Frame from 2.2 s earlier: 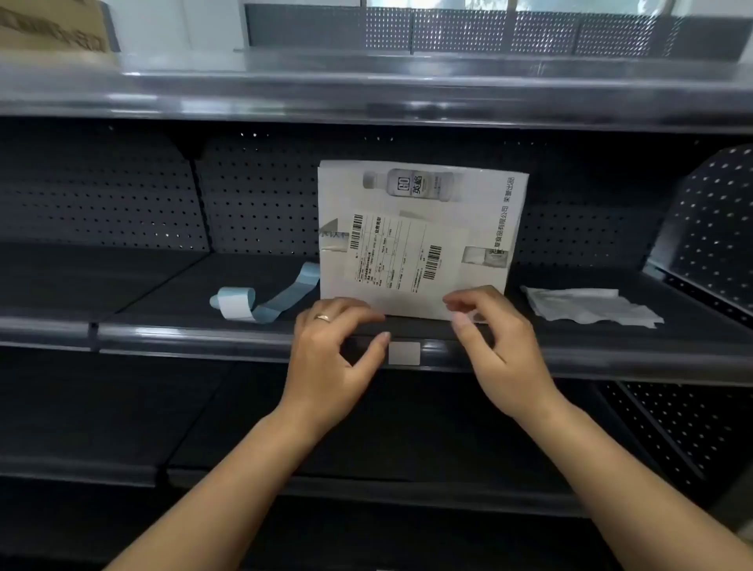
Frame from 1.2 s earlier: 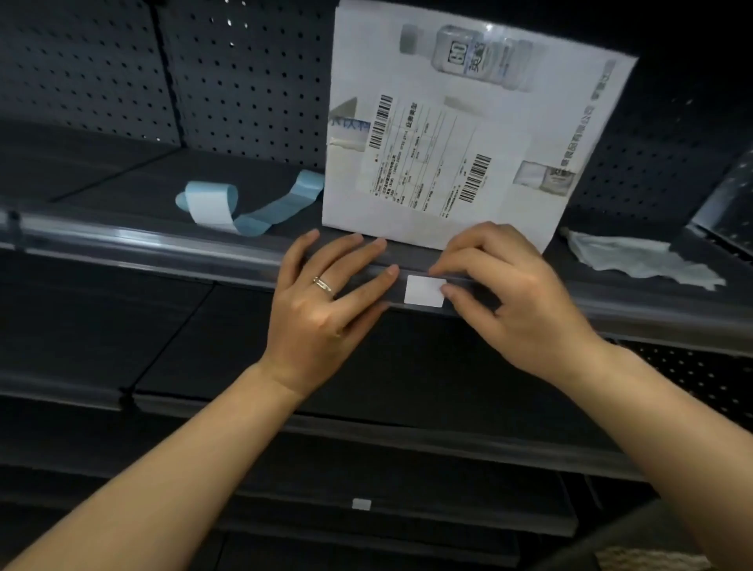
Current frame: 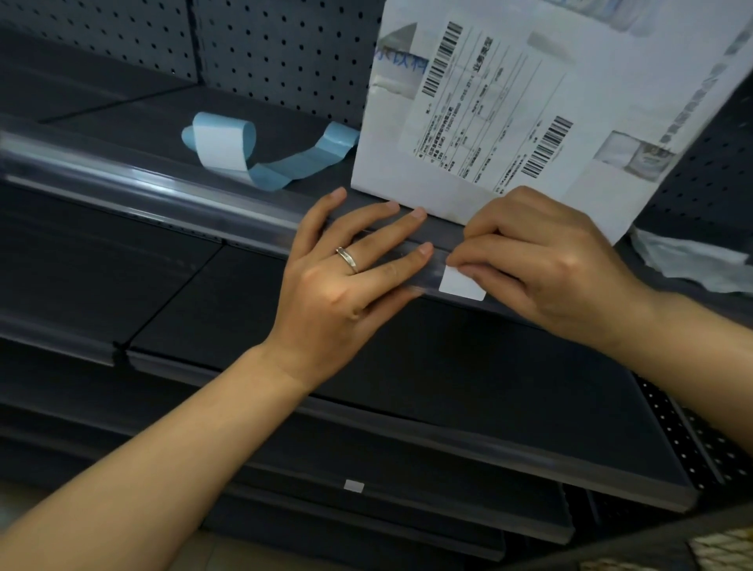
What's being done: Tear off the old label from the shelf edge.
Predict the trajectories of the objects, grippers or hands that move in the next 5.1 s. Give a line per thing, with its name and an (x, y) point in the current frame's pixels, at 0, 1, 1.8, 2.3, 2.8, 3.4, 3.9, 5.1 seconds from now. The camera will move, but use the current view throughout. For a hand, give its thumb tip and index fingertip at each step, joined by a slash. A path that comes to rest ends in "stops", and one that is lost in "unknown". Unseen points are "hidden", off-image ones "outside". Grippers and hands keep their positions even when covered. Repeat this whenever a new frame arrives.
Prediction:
left hand: (411, 272)/(413, 240) (409, 273)/(412, 240) (409, 276)/(412, 243) (408, 281)/(412, 244) (408, 280)/(414, 243) (405, 281)/(413, 242) (404, 280)/(413, 242) (459, 273)/(446, 269)
right hand: (464, 253)/(459, 248) (461, 264)/(453, 252) (465, 265)/(461, 257) (459, 253)/(462, 260) (462, 259)/(462, 266) (458, 263)/(463, 267) (462, 263)/(463, 268) (555, 170)/(530, 226)

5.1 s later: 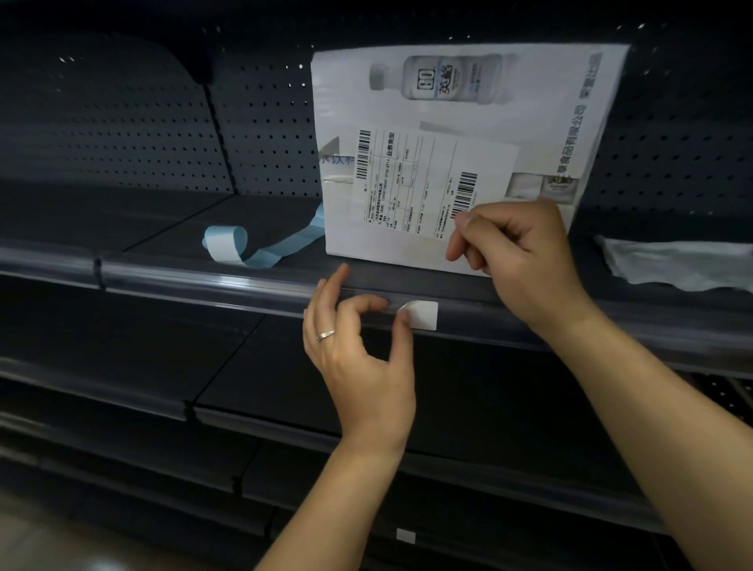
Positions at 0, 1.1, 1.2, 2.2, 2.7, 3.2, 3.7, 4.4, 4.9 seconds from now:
left hand: (406, 311)/(394, 309) (413, 319)/(407, 322) (409, 317)/(408, 325) (411, 321)/(402, 326) (405, 328)/(403, 332) (408, 335)/(402, 333) (403, 334)/(403, 335) (403, 345)/(404, 348) (412, 342)/(408, 342)
right hand: (460, 217)/(453, 264) (456, 215)/(456, 260) (455, 215)/(455, 261) (438, 239)/(437, 268) (436, 238)/(432, 274) (412, 304)/(400, 298) (409, 310)/(403, 310) (412, 313)/(408, 313) (427, 281)/(414, 279)

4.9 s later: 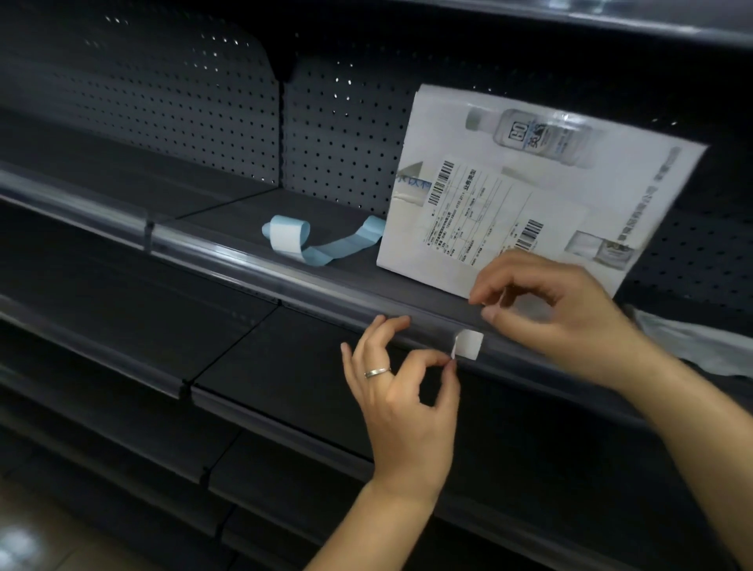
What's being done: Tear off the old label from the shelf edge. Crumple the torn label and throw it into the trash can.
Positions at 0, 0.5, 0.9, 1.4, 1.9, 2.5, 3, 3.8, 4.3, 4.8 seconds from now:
small white label: (467, 345) (467, 350) (469, 352) (477, 352) (486, 355) (492, 358) (529, 342) (509, 281) (512, 273) (502, 270)
left hand: (451, 368)/(448, 368) (454, 362)/(454, 362) (465, 364)/(466, 371) (479, 369)/(478, 375) (489, 377)/(489, 382) (497, 381)/(498, 391) (524, 368)/(524, 372) (485, 294)/(485, 294) (481, 285)/(497, 231) (483, 280)/(493, 263)
right hand: (483, 314)/(474, 309) (465, 342)/(459, 344) (477, 350)/(473, 353) (488, 355)/(485, 358) (498, 361)/(496, 363) (507, 364)/(506, 368) (559, 360)/(535, 345) (518, 270)/(504, 290) (521, 265)/(510, 271) (504, 269)/(489, 272)

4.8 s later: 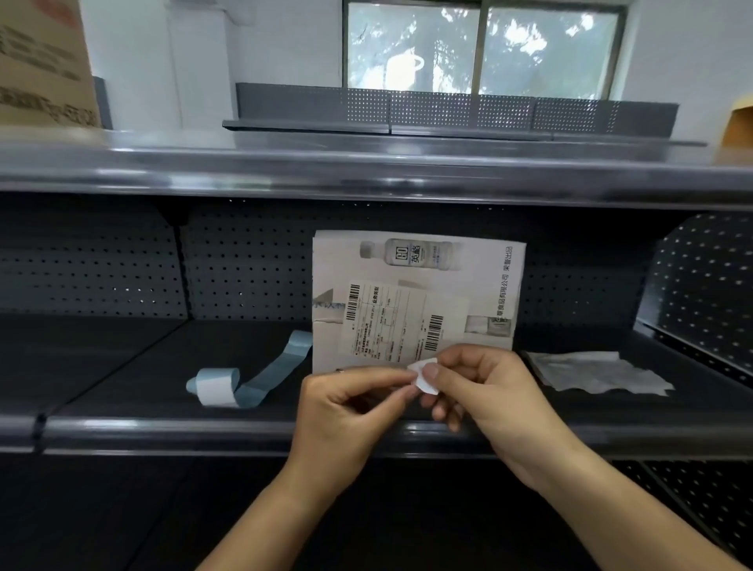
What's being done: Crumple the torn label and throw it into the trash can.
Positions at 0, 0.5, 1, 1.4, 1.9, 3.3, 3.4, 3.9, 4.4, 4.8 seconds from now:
small white label: (425, 376) (407, 381) (388, 371) (400, 376) (439, 377) (512, 411) (504, 403) (489, 395) (472, 389) (478, 391)
left hand: (413, 391)/(416, 373) (393, 383)/(398, 389) (386, 375)/(385, 385) (394, 382)/(349, 364) (441, 378)/(433, 382) (502, 413)/(513, 415) (497, 409)/(510, 412) (485, 391)/(498, 408) (460, 386)/(483, 400) (473, 399)/(486, 408)
right hand: (426, 372)/(415, 378) (413, 381)/(401, 387) (394, 382)/(389, 385) (409, 380)/(403, 392) (453, 377)/(448, 373) (517, 408)/(514, 399) (509, 399)/(506, 392) (497, 392)/(494, 395) (483, 395)/(473, 378) (490, 393)/(479, 391)

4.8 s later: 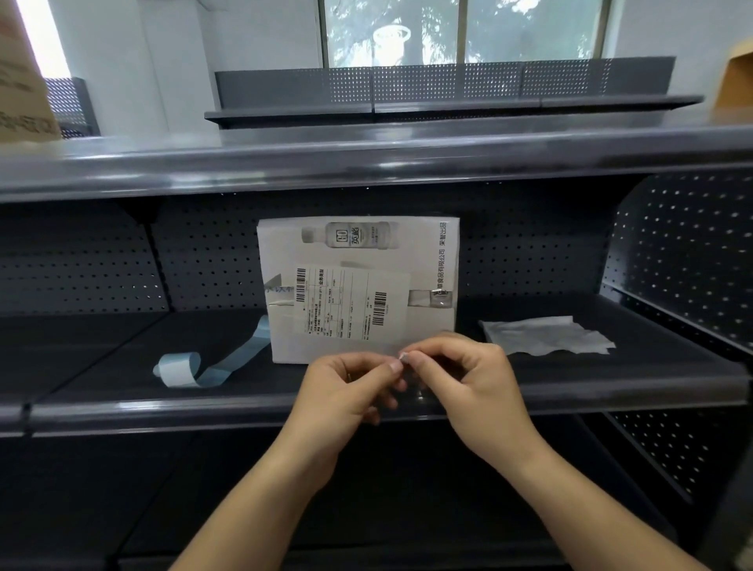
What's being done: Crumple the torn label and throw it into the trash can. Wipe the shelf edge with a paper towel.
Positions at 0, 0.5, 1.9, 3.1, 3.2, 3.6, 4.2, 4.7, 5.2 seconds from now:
small white label: (401, 358) hidden outside hidden hidden hidden hidden hidden hidden
white paper towel: (546, 337) (546, 337) (546, 337) (546, 337) (546, 337) (546, 337) (546, 337) (511, 331) (538, 331)
left hand: (397, 365)/(408, 372) (471, 394)/(481, 405) outside outside outside (626, 543)/(646, 554) (476, 392)/(494, 393) (447, 368)/(463, 364) (425, 370)/(442, 365)
right hand: (411, 359)/(400, 357) (483, 401)/(471, 395) outside outside outside outside (575, 387)/(567, 380) (493, 337)/(494, 307) (503, 334)/(498, 319)

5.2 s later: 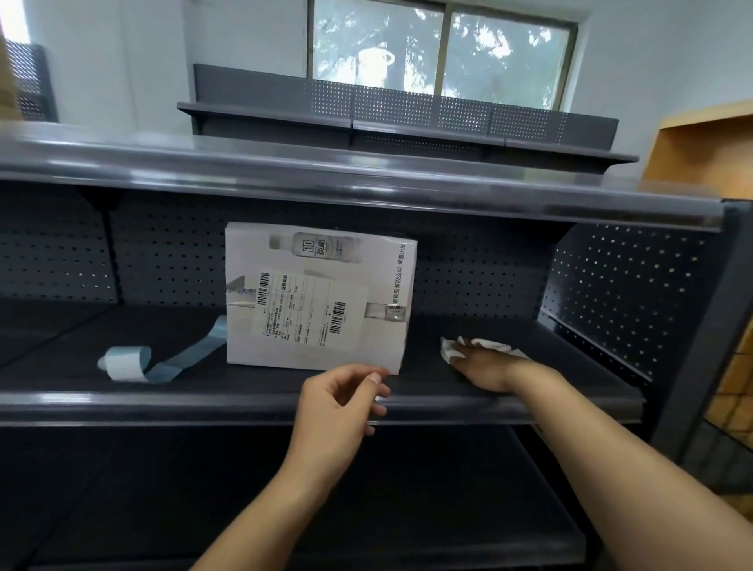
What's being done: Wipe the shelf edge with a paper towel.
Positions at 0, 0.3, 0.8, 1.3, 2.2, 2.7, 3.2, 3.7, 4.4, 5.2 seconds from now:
white paper towel: (480, 350) (476, 314) (405, 397) (399, 400) (281, 400) (274, 401) (315, 410) (379, 413) (434, 411) (286, 404)
left hand: (373, 377)/(389, 373) (312, 359)/(326, 349) (263, 424)/(262, 394) (242, 407)/(246, 381) (205, 403)/(209, 375) (203, 404)/(209, 380) (207, 407)/(217, 385) (200, 411)/(227, 388) (207, 408)/(225, 388) (203, 403)/(208, 376)
right hand: (448, 350)/(446, 336) (462, 319)/(466, 298) (349, 425)/(377, 372) (328, 424)/(371, 375) (199, 436)/(230, 377) (200, 438)/(225, 381) (250, 447)/(276, 387) (311, 442)/(340, 389) (365, 434)/(409, 391) (218, 448)/(221, 393)

